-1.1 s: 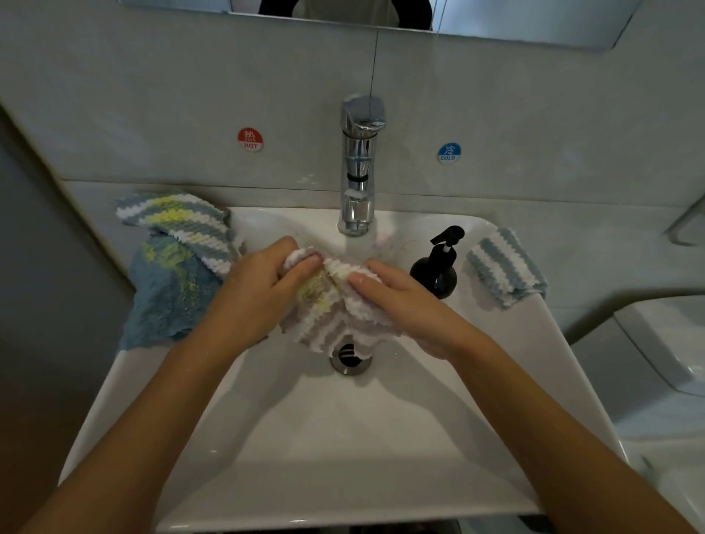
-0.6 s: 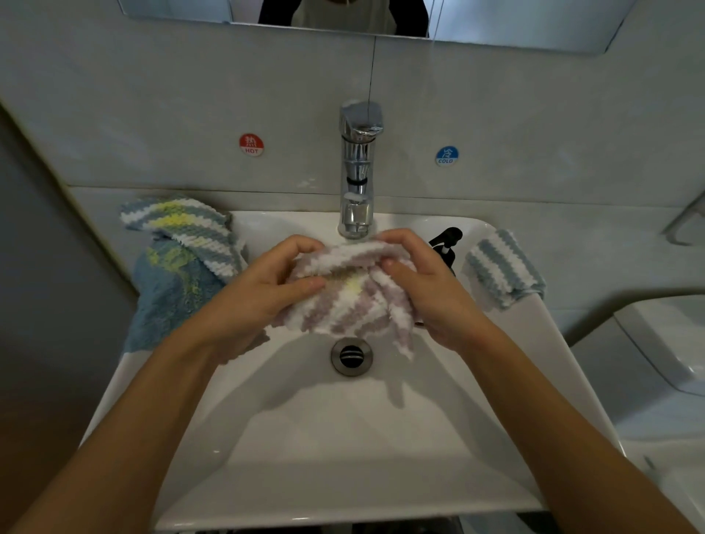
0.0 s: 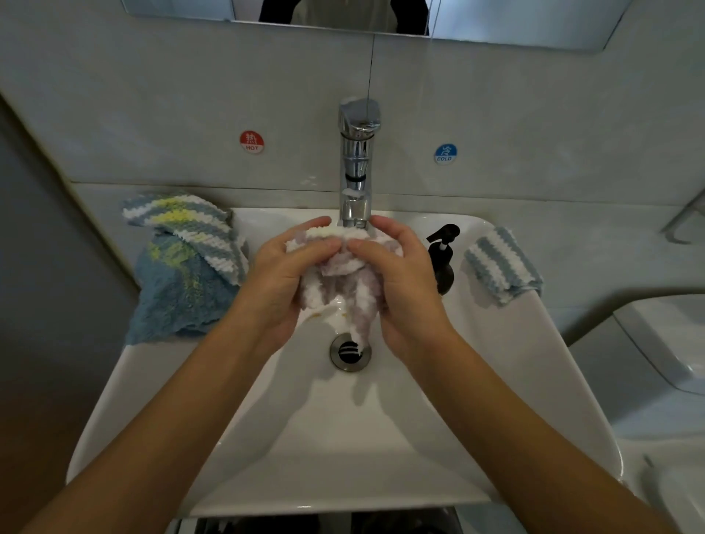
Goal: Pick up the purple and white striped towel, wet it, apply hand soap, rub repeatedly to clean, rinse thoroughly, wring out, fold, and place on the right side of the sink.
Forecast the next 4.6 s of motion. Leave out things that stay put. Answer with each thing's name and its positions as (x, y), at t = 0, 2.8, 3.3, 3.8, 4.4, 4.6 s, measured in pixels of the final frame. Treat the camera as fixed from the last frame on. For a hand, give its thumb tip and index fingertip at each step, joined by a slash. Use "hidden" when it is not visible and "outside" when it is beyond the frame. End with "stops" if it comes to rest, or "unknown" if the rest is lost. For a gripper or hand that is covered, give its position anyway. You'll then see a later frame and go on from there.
purple and white striped towel: (343, 277) hidden hidden hidden (339, 294) (339, 291)
left hand: (338, 243)/(335, 216) (357, 260)/(374, 273) unknown

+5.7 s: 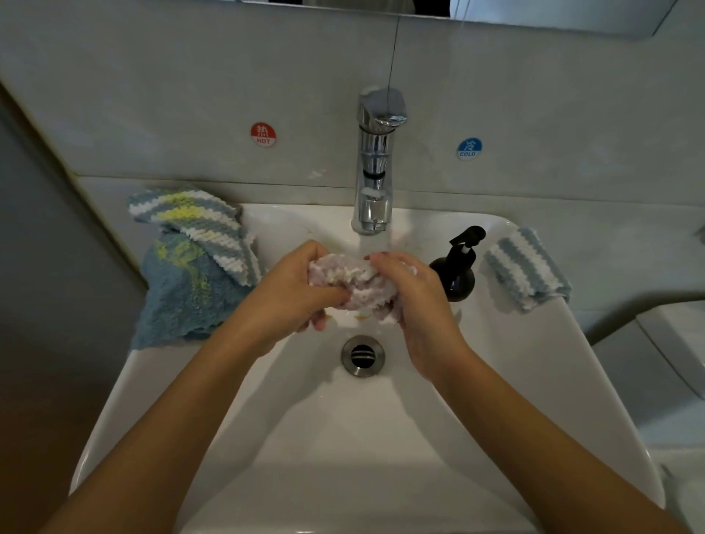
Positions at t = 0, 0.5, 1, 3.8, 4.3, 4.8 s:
purple and white striped towel: (358, 285) (361, 295) (378, 294) hidden hidden (338, 313)
left hand: (348, 293)/(337, 276) (370, 252)/(357, 265) (371, 248)/(366, 273) unknown
right hand: (368, 258)/(364, 263) (368, 280)/(355, 257) (403, 224)/(403, 261) unknown

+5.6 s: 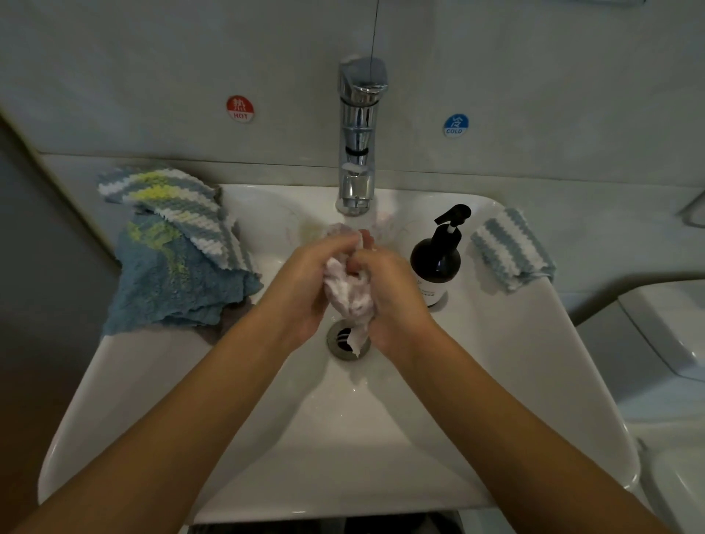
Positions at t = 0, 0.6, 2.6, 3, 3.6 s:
purple and white striped towel: (349, 292) (340, 249) (368, 250) (364, 257) (358, 267)
left hand: (358, 234)/(370, 242) (322, 231)/(327, 206) unknown
right hand: (340, 265)/(331, 251) (324, 245)/(340, 226) (381, 226)/(367, 220) unknown

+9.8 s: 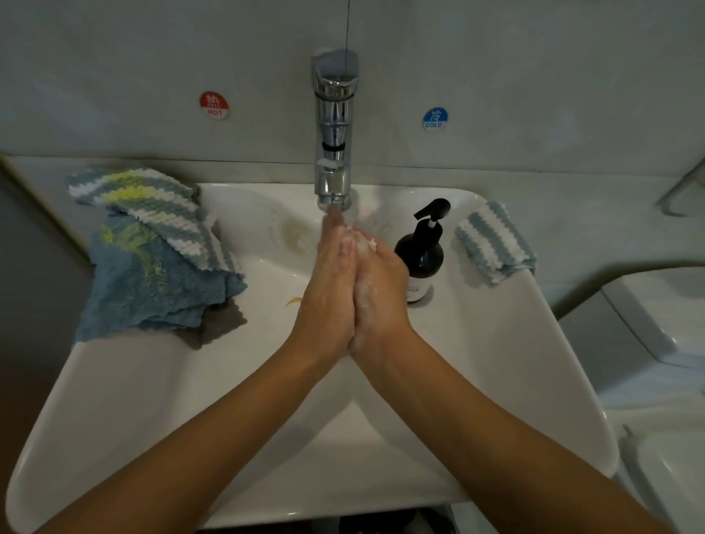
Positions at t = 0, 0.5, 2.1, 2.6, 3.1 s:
purple and white striped towel: (358, 244) (356, 260) (318, 267) (319, 267) (325, 269)
left hand: (347, 224)/(343, 205) (367, 250)/(352, 213) (304, 214)/(310, 200) (310, 225)/(311, 201) (316, 229)/(316, 201)
right hand: (341, 232)/(333, 229) (369, 221)/(354, 223) (316, 244)/(295, 239) (320, 250)/(303, 249) (326, 251)/(309, 243)

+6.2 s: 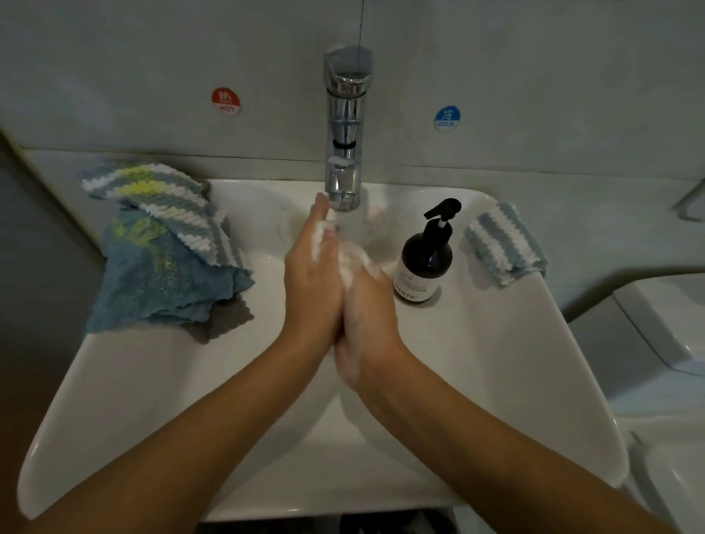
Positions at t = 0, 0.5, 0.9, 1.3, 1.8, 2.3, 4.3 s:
purple and white striped towel: (346, 262) (365, 245) (362, 258) (359, 271) (319, 262) (354, 244) (377, 235)
left hand: (327, 223)/(326, 198) (343, 273)/(365, 254) unknown

